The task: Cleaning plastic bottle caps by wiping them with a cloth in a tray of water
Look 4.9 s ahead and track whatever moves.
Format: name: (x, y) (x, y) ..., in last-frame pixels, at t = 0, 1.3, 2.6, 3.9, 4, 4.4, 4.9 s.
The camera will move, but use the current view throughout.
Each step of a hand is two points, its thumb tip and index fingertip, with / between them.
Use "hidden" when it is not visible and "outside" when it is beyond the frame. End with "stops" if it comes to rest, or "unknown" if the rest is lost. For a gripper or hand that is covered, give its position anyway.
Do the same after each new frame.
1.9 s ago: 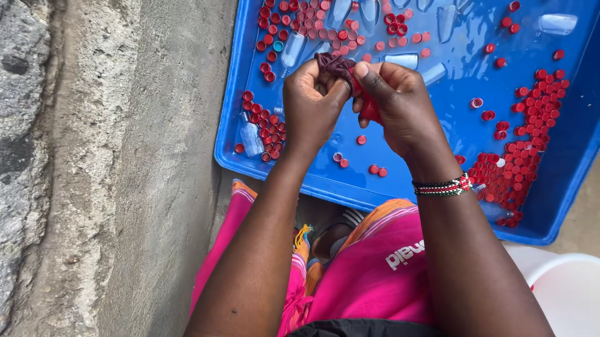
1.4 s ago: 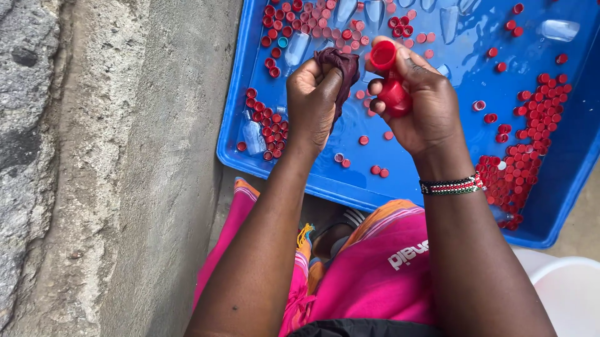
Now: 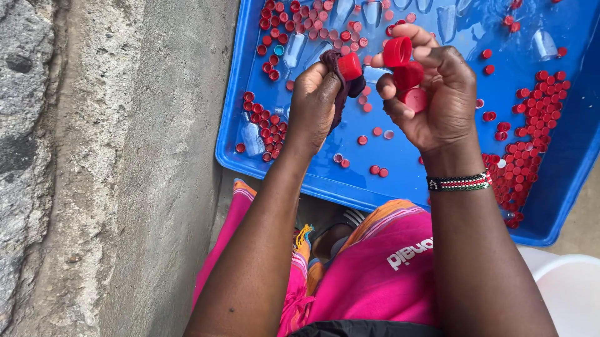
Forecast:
dark maroon cloth: (337, 82) (336, 79) (341, 73) (333, 71) (335, 71) (341, 72) (332, 65)
bunch of red bottle caps: (408, 79) (376, 82) (382, 110) (380, 84) (379, 89) (400, 104) (396, 96)
red bottle cap: (350, 66) (355, 70) (360, 73) (354, 83) (355, 87) (372, 65) (376, 49)
left hand: (349, 66)/(358, 64) (346, 71)/(357, 83) (354, 76)/(359, 83) (355, 80)/(347, 88) (357, 80)/(349, 91) (350, 58)/(348, 71) (341, 58)/(344, 69)
right hand: (418, 53)/(396, 35) (348, 81)/(355, 64) (366, 65)/(353, 85) (357, 81)/(352, 81) (362, 82)/(354, 95) (387, 66)/(369, 74) (390, 61)/(377, 44)

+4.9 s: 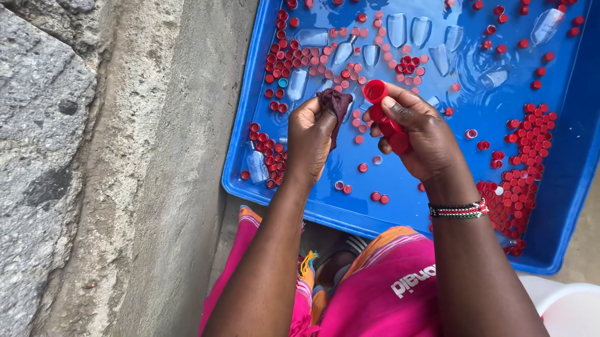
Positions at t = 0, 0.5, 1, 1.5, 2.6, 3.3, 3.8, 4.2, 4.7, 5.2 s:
dark maroon cloth: (335, 105) (352, 111) (333, 101) (335, 105) (346, 109) (336, 110) (352, 130) (345, 120) (336, 131) (348, 120)
bunch of red bottle caps: (393, 131) (379, 135) (396, 127) (389, 133) (379, 152) (387, 124) (399, 132) (393, 127) (385, 125) (392, 134)
red bottle cap: (374, 91) (374, 93) (389, 90) hidden hidden hidden hidden hidden hidden hidden
red bottle cap: hidden hidden (349, 107) (351, 109) (360, 124) (354, 108) (363, 118) (357, 119) (352, 116) (362, 107)
left hand: (343, 99)/(346, 108) (362, 113)/(359, 119) (347, 105)/(348, 111) (348, 108)/(344, 120) (354, 118)/(355, 123) (353, 111)/(349, 119) (368, 114)/(369, 118) (367, 115)/(362, 127) (345, 106)/(348, 116) (361, 107)/(361, 123)
right hand: (386, 101)/(375, 86) (378, 101)/(375, 90) (404, 97)/(390, 88) (376, 99)/(379, 107) (357, 105)/(357, 136) (351, 116)/(353, 102) (372, 129)/(366, 103) (362, 123)/(361, 110) (347, 124)/(354, 108) (364, 116)/(362, 106)

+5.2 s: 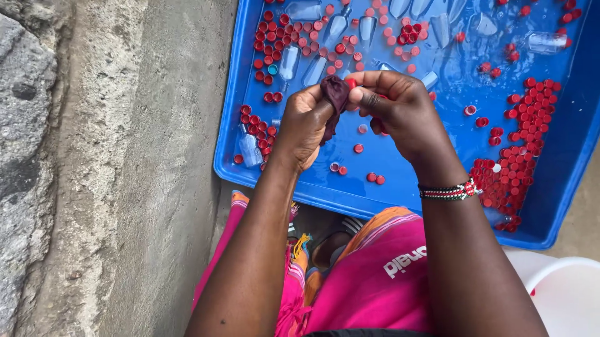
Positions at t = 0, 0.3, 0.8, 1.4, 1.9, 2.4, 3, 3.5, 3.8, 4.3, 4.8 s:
dark maroon cloth: (334, 98) (344, 96) (346, 95) (332, 92) (334, 94) (325, 99) (322, 88) (325, 87) (323, 91) (330, 102) (323, 102)
bunch of red bottle caps: (382, 112) (380, 121) (378, 119) (386, 109) (382, 106) (371, 104) (363, 128) (370, 102) (373, 103) (386, 107) (382, 106)
red bottle cap: (350, 84) (355, 86) (357, 81) (359, 75) (352, 75) (339, 93) (343, 103) (342, 94) (341, 88) (345, 97) (341, 99)
left hand: (348, 84)/(347, 101) (357, 100)/(358, 109) (354, 97)/(355, 107) (338, 85)/(345, 71) (343, 86)/(351, 82) (348, 90)/(347, 101) (344, 95)/(329, 117) (344, 89)/(332, 104) (355, 90)/(344, 101) (346, 97)/(345, 96) (352, 96)/(348, 108)
right hand: (352, 94)/(350, 84) (359, 83)/(354, 94) (361, 75)/(368, 105) (369, 76)/(364, 84) (361, 80)/(347, 66) (339, 102)/(338, 86) (343, 89)/(340, 117) (341, 86)/(345, 104) (336, 91)/(340, 84) (354, 95)/(350, 70) (345, 98)/(342, 87)

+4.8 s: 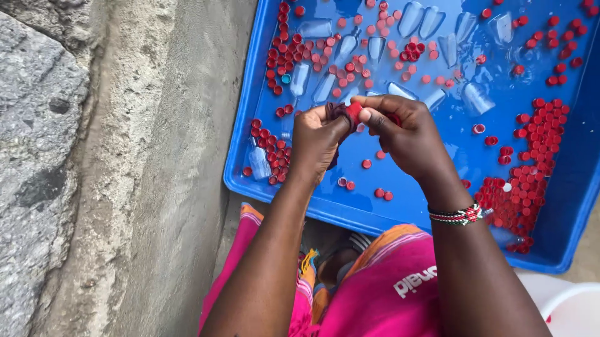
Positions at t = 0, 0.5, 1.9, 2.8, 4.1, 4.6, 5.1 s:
dark maroon cloth: (337, 115) (349, 105) (336, 101) (338, 100) (339, 98) (346, 104) (338, 111)
bunch of red bottle caps: (394, 120) (380, 136) (395, 116) (389, 113) (392, 116) (405, 126) (388, 117)
red bottle cap: (353, 112) (363, 119) (354, 103) (356, 101) (357, 101) (384, 83) (351, 105)
left hand: (365, 110)/(361, 121) (357, 107)/(347, 125) (353, 104)/(353, 102) (357, 102)/(354, 104) (364, 103)/(351, 114) (354, 96)/(359, 91) (354, 107)/(354, 101)
right hand: (358, 111)/(355, 101) (359, 97)/(368, 135) (353, 115)/(353, 88) (348, 105)/(355, 104) (354, 99)/(351, 95) (398, 81)/(377, 85) (355, 111)/(348, 89)

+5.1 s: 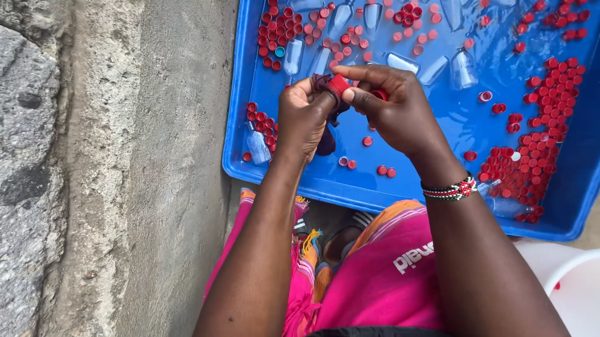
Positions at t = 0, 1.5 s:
red bottle cap: (339, 86) (352, 78)
left hand: (342, 87)/(343, 81) (348, 88)/(355, 79)
right hand: (343, 92)/(334, 69) (354, 87)/(355, 80)

